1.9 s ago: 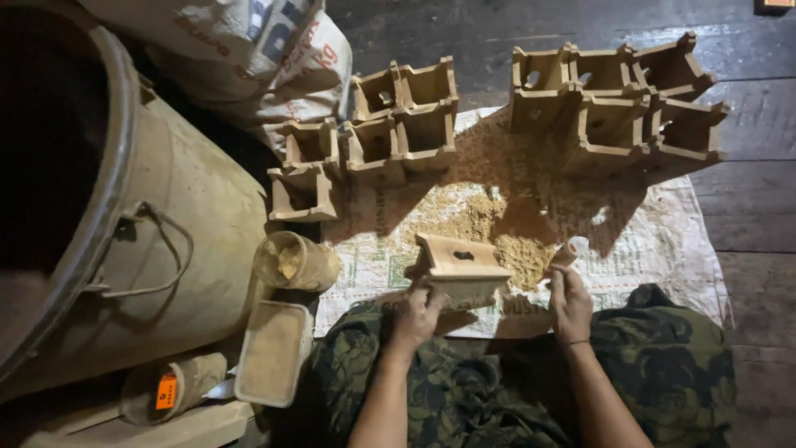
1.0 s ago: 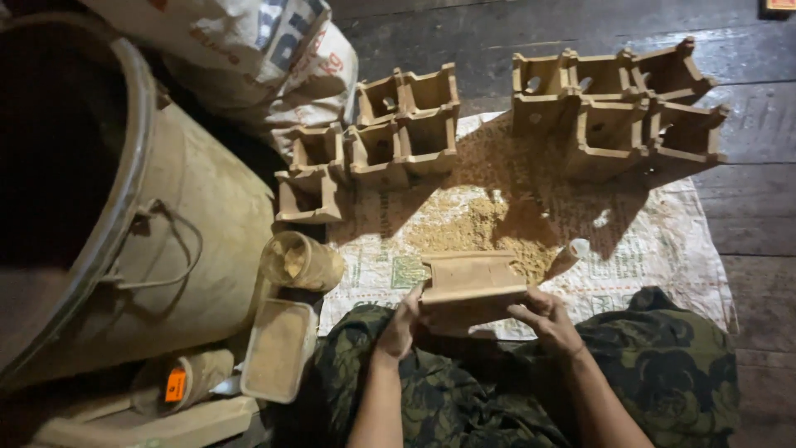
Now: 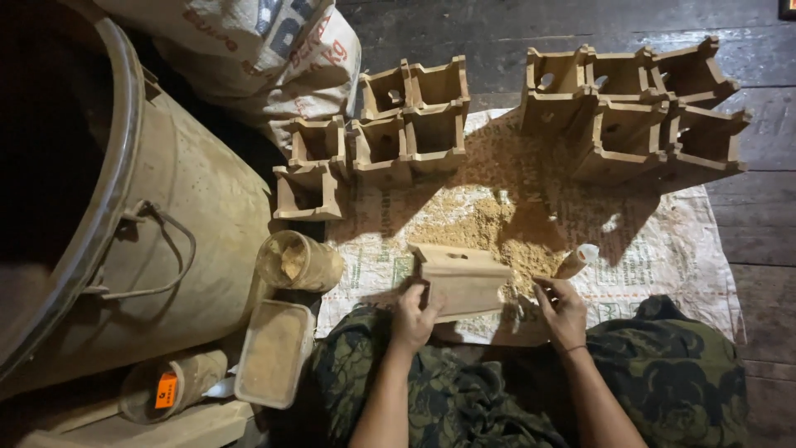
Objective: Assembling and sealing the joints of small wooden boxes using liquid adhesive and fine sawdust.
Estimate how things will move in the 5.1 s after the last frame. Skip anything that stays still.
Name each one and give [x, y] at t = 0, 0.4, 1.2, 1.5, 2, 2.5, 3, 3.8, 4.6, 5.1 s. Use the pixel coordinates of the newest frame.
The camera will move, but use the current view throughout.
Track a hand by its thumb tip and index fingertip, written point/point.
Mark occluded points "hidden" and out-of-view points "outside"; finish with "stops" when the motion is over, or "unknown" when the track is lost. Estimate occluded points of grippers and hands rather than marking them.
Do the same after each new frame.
small wooden box: [460, 280] [450, 274] [457, 274] [469, 281] [502, 278] [492, 285] [490, 321] [488, 310] [494, 307] [501, 306]
left hand: [445, 300]/[437, 294] [457, 302]/[474, 294] [465, 300]/[418, 245] [475, 307]/[434, 242] [515, 302]/[456, 244] [522, 308]/[448, 269] [492, 357]/[451, 272] [485, 353]/[460, 262] [485, 342]/[460, 260] [491, 343]/[468, 262]
right hand: [535, 287]/[535, 279] [539, 276]/[541, 261] [530, 241]/[523, 235] [538, 256]/[536, 254] [544, 302]/[538, 300] [533, 295]/[527, 292] [522, 292]/[517, 286] [518, 285]/[523, 276] [533, 263]/[531, 264] [536, 284]/[535, 282]

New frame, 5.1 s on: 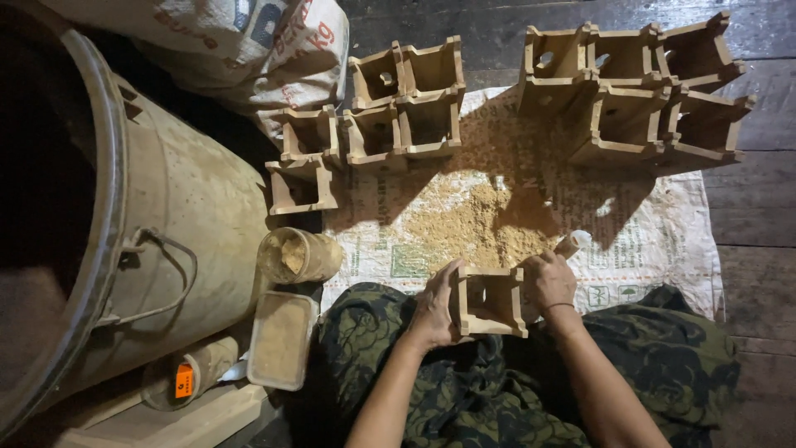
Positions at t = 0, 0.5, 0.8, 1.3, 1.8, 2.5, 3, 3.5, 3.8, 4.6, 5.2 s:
small wooden box: [491, 302] [501, 303] [494, 305] [486, 303] [488, 301] [492, 288] [492, 292] [492, 292] [489, 292] [473, 290] [475, 289]
left hand: [481, 337]/[461, 260] [477, 333]/[471, 264] [485, 334]/[474, 264] [484, 337]/[474, 263] [483, 335]/[468, 264] [471, 314]/[462, 250] [465, 314]/[465, 251] [460, 313]/[462, 249] [468, 312]/[466, 249] [466, 314]/[442, 252] [459, 313]/[437, 261]
right hand: [526, 268]/[526, 267] [512, 275]/[510, 270] [498, 280]/[490, 275] [496, 290]/[485, 273] [498, 285]/[485, 279] [524, 260]/[523, 256] [483, 264]/[482, 261] [470, 260]/[470, 250] [463, 260]/[466, 246] [524, 270]/[528, 267] [531, 267]/[532, 266]

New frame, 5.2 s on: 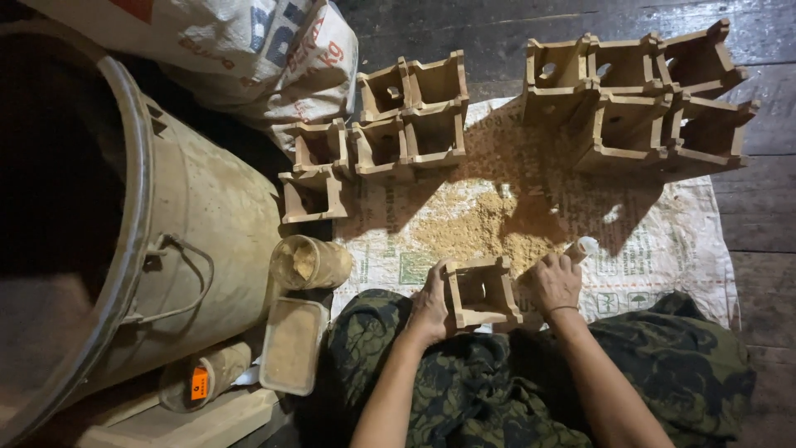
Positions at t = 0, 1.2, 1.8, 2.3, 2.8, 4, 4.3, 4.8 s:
small wooden box: [481, 295] [474, 272] [478, 273] [482, 272] [475, 270] [483, 261] stops
left hand: [465, 318]/[443, 267] [470, 299]/[442, 239] [473, 299]/[443, 239] [451, 294]/[448, 237] [455, 292]/[443, 235] [452, 293]/[451, 230] stops
right hand: [538, 273]/[539, 272] [515, 288]/[513, 288] [532, 299]/[521, 293] [550, 303]/[524, 287] [533, 300]/[510, 286] [480, 291]/[481, 294] [476, 290]/[472, 289] [494, 305]/[470, 291]

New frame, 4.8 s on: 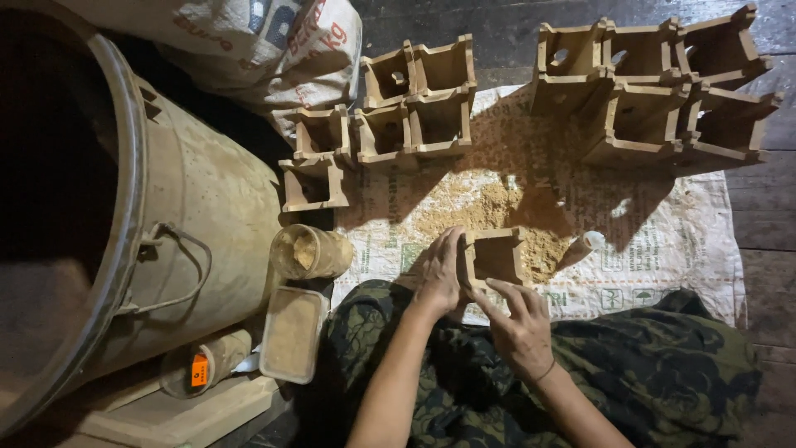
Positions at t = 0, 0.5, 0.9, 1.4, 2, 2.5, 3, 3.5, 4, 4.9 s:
small white glue bottle: [583, 248] [583, 248] [583, 248] [583, 248] [588, 257] [548, 307] [544, 313] [543, 317] [540, 318] [546, 281]
left hand: [458, 283]/[461, 227] [469, 286]/[462, 231] [447, 283]/[460, 228] [465, 287]/[449, 230] [464, 289]/[453, 240] [443, 295]/[446, 234] [444, 282]/[450, 237] [444, 288]/[449, 236] stops
right hand: [499, 303]/[475, 289] [505, 301]/[475, 296] [501, 304]/[475, 287] [576, 283]/[611, 268] [579, 259]/[581, 250] [549, 314]/[554, 298] [553, 316]/[551, 302] [554, 314]/[547, 304] [549, 314]/[544, 307] [550, 278]/[556, 268]

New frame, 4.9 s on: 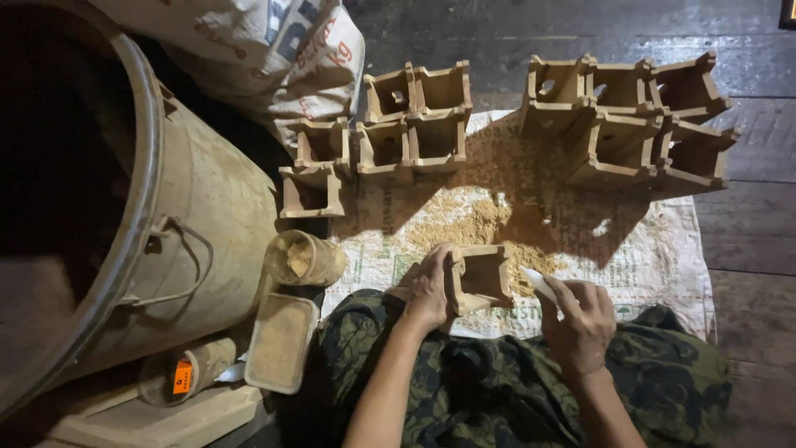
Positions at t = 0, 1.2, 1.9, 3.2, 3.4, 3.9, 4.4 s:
small white glue bottle: [540, 284] [535, 275] [538, 274] [485, 268] stops
left hand: [442, 298]/[446, 245] [447, 299]/[454, 247] [447, 298]/[455, 246] [452, 260]/[457, 241] [451, 256]/[457, 237] [454, 270]/[455, 242] [465, 290]/[457, 239]
right hand: [540, 286]/[545, 277] [535, 275]/[537, 271] [541, 271]/[538, 269] [490, 271]/[492, 263] [494, 271]/[491, 264] [507, 275]/[496, 264] [504, 271]/[497, 262]

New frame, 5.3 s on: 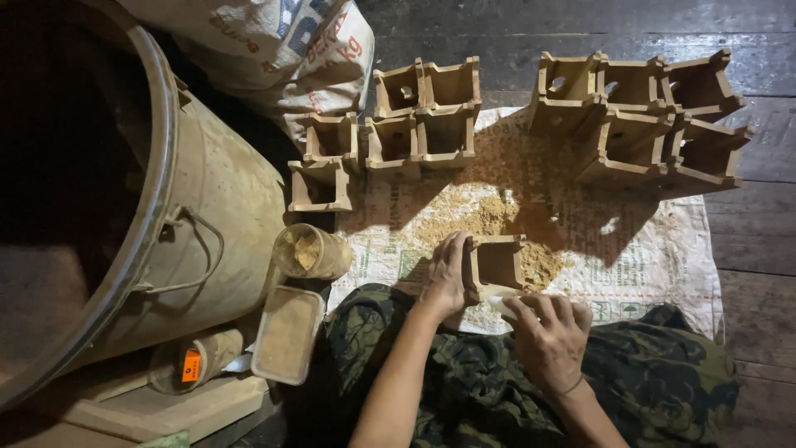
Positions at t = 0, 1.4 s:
small white glue bottle: [504, 306] [552, 303]
right hand: [506, 305]/[509, 299] [550, 313]/[555, 298]

